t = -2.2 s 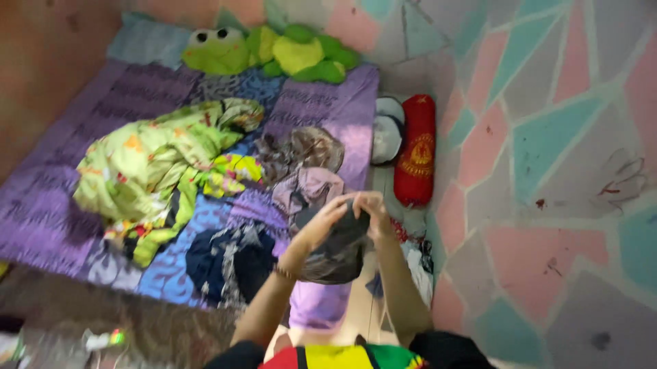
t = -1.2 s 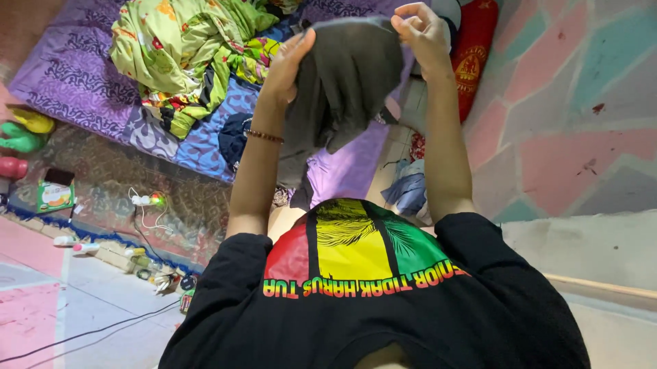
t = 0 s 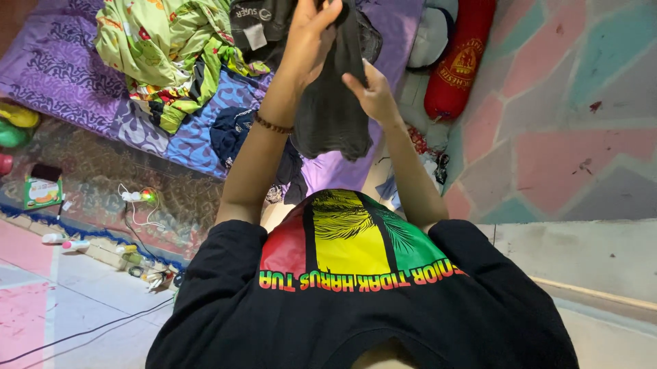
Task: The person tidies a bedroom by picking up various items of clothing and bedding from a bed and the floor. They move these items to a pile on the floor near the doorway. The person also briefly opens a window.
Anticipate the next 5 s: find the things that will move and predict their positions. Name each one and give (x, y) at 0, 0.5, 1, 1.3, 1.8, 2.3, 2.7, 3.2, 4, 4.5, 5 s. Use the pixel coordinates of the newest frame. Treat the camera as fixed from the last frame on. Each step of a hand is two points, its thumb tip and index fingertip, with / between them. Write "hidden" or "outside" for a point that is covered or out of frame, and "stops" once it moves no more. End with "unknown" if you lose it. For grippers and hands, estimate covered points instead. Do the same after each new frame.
dark gray shirt: (334, 97) (345, 119) (334, 136) (333, 163) stops
left hand: (334, 7)/outside (328, 85)/(325, 62) (329, 120)/(328, 105) (316, 91)/(317, 84) (340, 86)/(348, 84) (371, 87)/(378, 86) (392, 92)/(398, 93) (426, 94)/(431, 97) (454, 104)/(459, 107) (436, 115)/(439, 121) (413, 126)/(413, 129)
right hand: (344, 76)/(344, 59) (360, 63)/(352, 61) (356, 93)/(349, 100) (380, 92)/(371, 97) (422, 108)/(400, 110) (448, 115)/(424, 114) (484, 137)/(461, 132) (534, 168)/(511, 160) (514, 154)/(492, 156) (488, 150)/(472, 152) (439, 149)/(459, 159)

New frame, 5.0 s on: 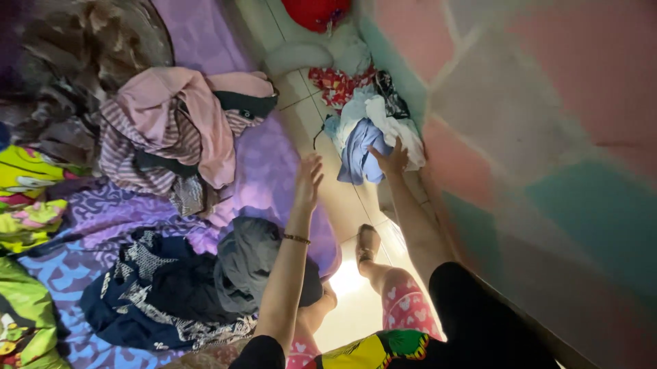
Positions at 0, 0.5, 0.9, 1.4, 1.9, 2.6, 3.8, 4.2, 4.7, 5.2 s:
bundle of blue, red and white clothes: (366, 128) (366, 128) (353, 135) (338, 127) (331, 123) (320, 152) outside outside outside outside
left hand: (309, 161)/(313, 156) (307, 171)/(295, 163) (313, 178)/(301, 170) (312, 177)/(301, 169) (310, 178)/(299, 169) (258, 209)/(252, 203) outside outside outside outside
right hand: (366, 146)/(398, 132) (358, 153)/(364, 113) (362, 147)/(348, 119) (338, 136)/(329, 97) (331, 120)/(326, 102) (330, 160)/(343, 134) outside/(111, 352) outside outside outside

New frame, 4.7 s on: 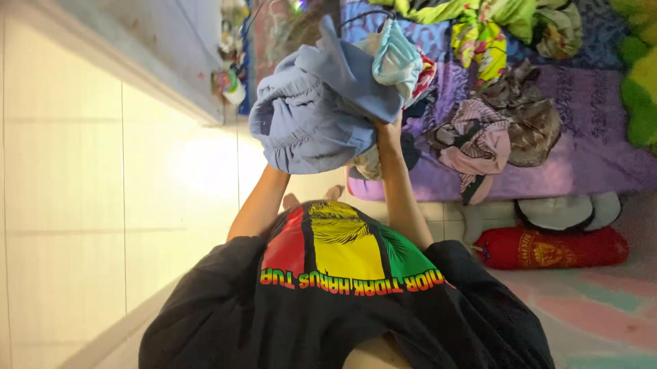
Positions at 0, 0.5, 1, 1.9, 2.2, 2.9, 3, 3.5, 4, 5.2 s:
bundle of blue, red and white clothes: (337, 103) (267, 101) (171, 123) (55, 149) (79, 174) (159, 177) stops
left hand: (281, 104)/(303, 97) (216, 115)/(236, 103) (135, 159)/(148, 143) (129, 225)/(134, 220) (108, 208)/(111, 203) (131, 103)/(140, 97) (151, 96)/(160, 89) (253, 95)/(262, 94) (334, 113)/(339, 115) (392, 143)/(393, 147)
right hand: (377, 115)/(388, 90) (314, 102)/(314, 81) (213, 102)/(206, 79) (54, 133)/(45, 106) (96, 128)/(101, 119) (167, 72)/(167, 81) (193, 68)/(191, 77) (302, 93)/(294, 99) (378, 132)/(366, 133) (414, 170)/(409, 168)

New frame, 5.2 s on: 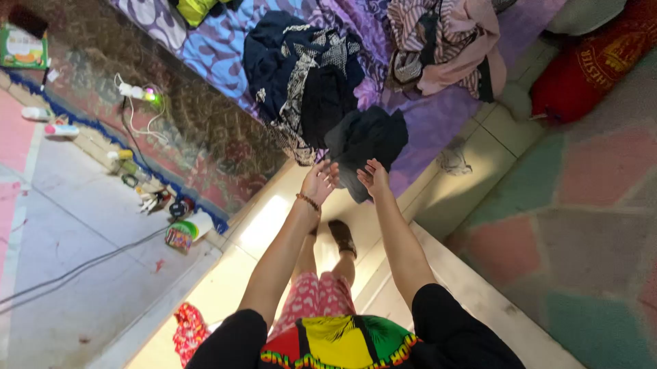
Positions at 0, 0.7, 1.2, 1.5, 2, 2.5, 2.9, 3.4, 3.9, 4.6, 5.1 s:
dark gray shirt: (368, 144) (357, 138) (290, 169) (254, 220) (191, 311) outside outside outside outside hidden hidden
left hand: (322, 162)/(328, 161) (305, 168)/(311, 168) (269, 188)/(279, 179) (177, 287)/(187, 270) outside outside outside outside (162, 314)/(170, 295) (335, 180)/(343, 173) (395, 128)/(403, 127)
right hand: (374, 154)/(367, 156) (372, 148)/(350, 148) (329, 191)/(310, 216) (282, 207)/(264, 217) outside outside outside (158, 351)/(158, 350) (298, 224)/(286, 233) (490, 194)/(469, 196) (577, 238)/(555, 232)

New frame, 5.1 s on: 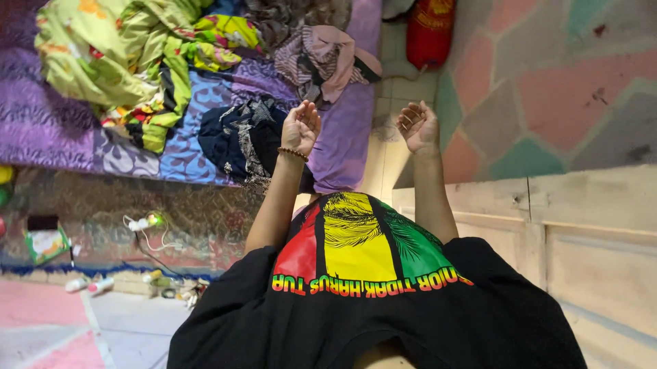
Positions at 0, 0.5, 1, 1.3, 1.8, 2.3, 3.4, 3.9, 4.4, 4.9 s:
small off-white cloth: (385, 128) (385, 128) (385, 128) (385, 128) (385, 128) hidden (381, 113) (370, 113) (382, 75) outside
left hand: (300, 106)/(304, 103) (321, 81)/(325, 79) (340, 69)/(344, 66) (337, 71)/(340, 69) (344, 64)/(346, 63) (354, 47)/(358, 47) (341, 95)/(345, 104) (344, 88)/(346, 96) (333, 69)/(334, 79) (295, 45)/(301, 41)
right hand: (424, 103)/(413, 107) (470, 124)/(458, 124) (475, 117)/(464, 116) (465, 103)/(454, 104) (442, 58)/(436, 60) (410, 36)/(405, 39) (379, 102)/(375, 106) (373, 107)/(369, 110) (387, 66)/(382, 71) (345, 5)/(328, 7)

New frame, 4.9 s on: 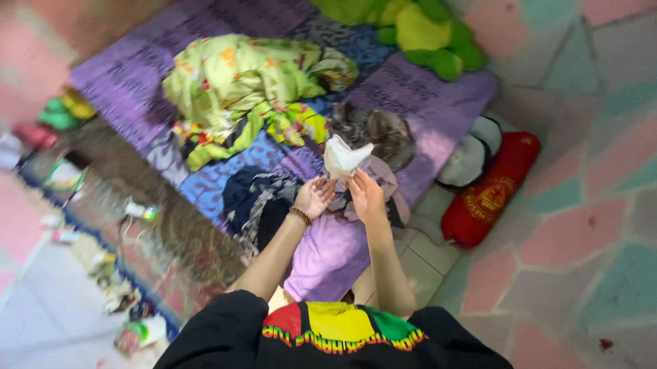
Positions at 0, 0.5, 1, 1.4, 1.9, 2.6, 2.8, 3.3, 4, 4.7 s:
small off-white cloth: (344, 158) (210, 246) (102, 331) outside outside outside stops
left hand: (315, 178)/(324, 177) (205, 245)/(216, 234) (107, 310)/(117, 292) outside outside outside outside (71, 344)/(74, 326) (76, 337)/(78, 322) (83, 337)/(84, 321)
right hand: (366, 176)/(354, 169) (241, 228)/(227, 240) (173, 251)/(169, 260) (89, 330)/(89, 340) outside outside (50, 337)/(57, 348) (95, 286)/(97, 298) (97, 288)/(100, 300) (100, 288)/(103, 300)

